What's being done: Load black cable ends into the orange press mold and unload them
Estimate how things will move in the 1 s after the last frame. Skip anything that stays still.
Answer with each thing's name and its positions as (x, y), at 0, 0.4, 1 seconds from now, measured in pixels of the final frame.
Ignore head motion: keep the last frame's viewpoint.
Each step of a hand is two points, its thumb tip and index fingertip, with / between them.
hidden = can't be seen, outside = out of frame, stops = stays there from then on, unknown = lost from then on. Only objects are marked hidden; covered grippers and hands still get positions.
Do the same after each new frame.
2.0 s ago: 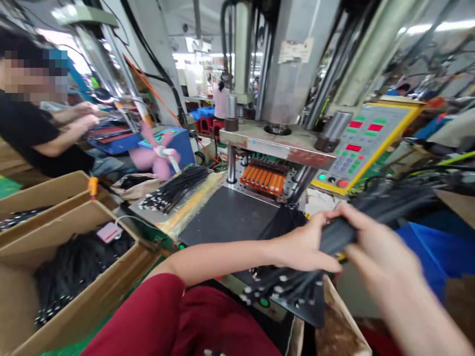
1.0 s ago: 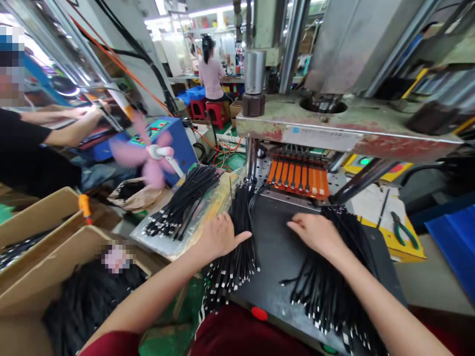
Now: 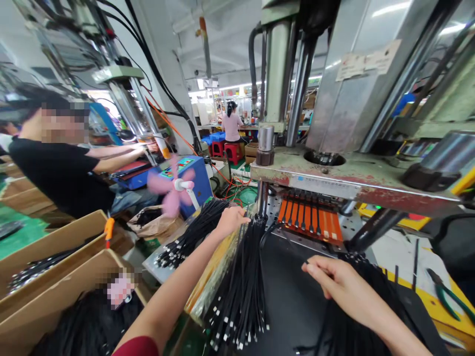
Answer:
black cable with metal tips: hidden (249, 222) (324, 229)
black cable with metal tips: (318, 282) (300, 265) (329, 232)
left hand: (249, 221)/(243, 220) (261, 202)/(260, 203) (379, 195)/(338, 198)
right hand: (303, 265)/(315, 285) (290, 248)/(280, 245) (307, 261)/(303, 265)

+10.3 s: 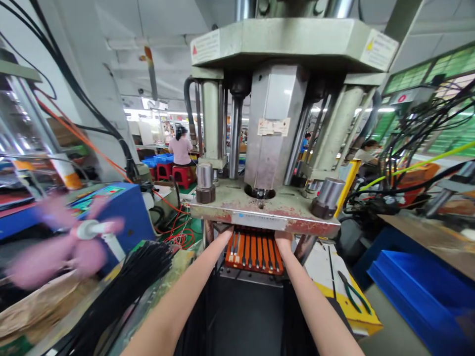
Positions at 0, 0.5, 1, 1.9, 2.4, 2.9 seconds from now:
small bunch of looped black cables: (255, 249) (253, 250) (251, 251) (256, 298) outside (247, 355)
right hand: (259, 221)/(260, 215) (272, 227)/(270, 225) (266, 230)/(267, 226) (278, 278)/(275, 273) (304, 274)/(301, 275) unknown

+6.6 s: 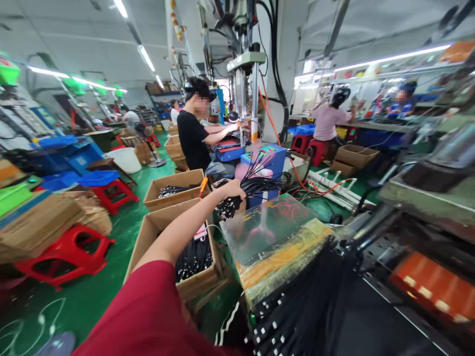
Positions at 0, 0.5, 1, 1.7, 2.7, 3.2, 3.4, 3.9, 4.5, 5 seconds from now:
bundle of molded black cables: (249, 186) (271, 219) (282, 235) (276, 229) stops
black cable with metal tips: hidden hidden hidden (339, 300) (418, 297) outside outside outside (444, 293) (429, 278)
black cable with metal tips: hidden hidden hidden hidden hidden hidden outside outside (455, 301) (439, 288)
left hand: (244, 200)/(245, 195) (259, 226)/(262, 218) (276, 236)/(281, 208) (370, 289)/(365, 288) (466, 282)/(455, 266) outside outside outside (441, 299)/(443, 300) (409, 309)/(443, 311)

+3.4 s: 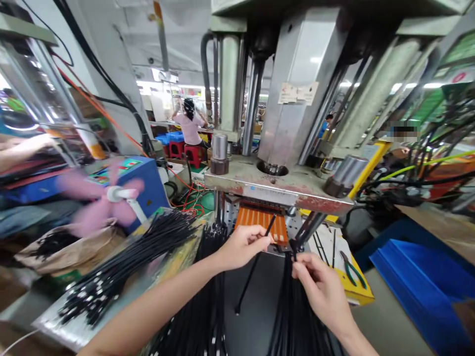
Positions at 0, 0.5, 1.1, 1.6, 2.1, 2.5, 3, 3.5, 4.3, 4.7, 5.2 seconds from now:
black cable with metal tips: (256, 259) (254, 248) (246, 222) (243, 217) stops
black cable with metal tips: (297, 272) (258, 251) (250, 222) (248, 218) stops
black cable with metal tips: hidden hidden hidden hidden hidden (216, 249) (219, 250) (250, 245) (249, 216) (250, 226) (253, 219)
black cable with metal tips: hidden hidden hidden hidden hidden (302, 285) (279, 280) (256, 244) (258, 219) (256, 228) (258, 221)
left hand: (272, 241)/(272, 248) (264, 226)/(258, 236) (243, 227)/(245, 226) (239, 241)/(249, 231) (252, 200)/(253, 200) (225, 232)/(219, 232) (228, 228)/(227, 229) (269, 215)/(265, 214) (255, 239)/(261, 227) (262, 206)/(262, 206) (224, 232)/(222, 234)
right hand: (298, 267)/(296, 268) (255, 248)/(259, 257) (247, 208)/(253, 217) (246, 212)/(249, 214) (251, 220)/(253, 222) (300, 276)/(307, 286) (278, 265)/(277, 266) (252, 256)/(251, 259) (260, 214)/(259, 211) (259, 218)/(260, 218) (297, 268)/(303, 277)

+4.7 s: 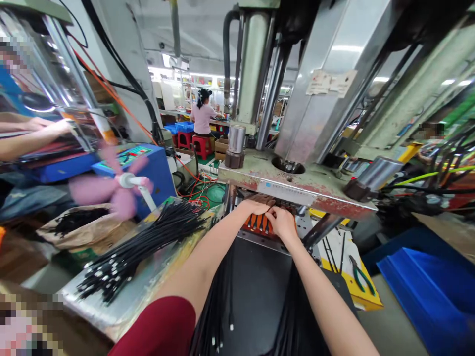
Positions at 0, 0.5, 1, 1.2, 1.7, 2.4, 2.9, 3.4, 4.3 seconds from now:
black cable with metal tips: hidden (227, 247) (227, 243) (231, 243) (282, 243) (288, 223) (277, 230) (276, 222) (276, 222)
black cable with metal tips: hidden (307, 280) (280, 266) (277, 261) (286, 244) (294, 222) (283, 232) (282, 223) (282, 223)
black cable with metal tips: hidden hidden hidden hidden hidden hidden hidden (238, 251) (248, 262)
left hand: (273, 203)/(272, 203) (233, 226)/(231, 227) (233, 226)/(231, 228) (234, 224)/(235, 226) (295, 239)/(285, 240) (278, 236)/(283, 231) (285, 219)/(282, 213) (251, 212)/(252, 209) (265, 232)/(265, 231)
right hand: (270, 214)/(270, 215) (305, 268)/(311, 277) (275, 255)/(271, 261) (269, 251)/(264, 256) (281, 245)/(278, 260) (282, 210)/(283, 221) (284, 218)/(282, 218) (303, 256)/(308, 265) (302, 265)/(300, 264)

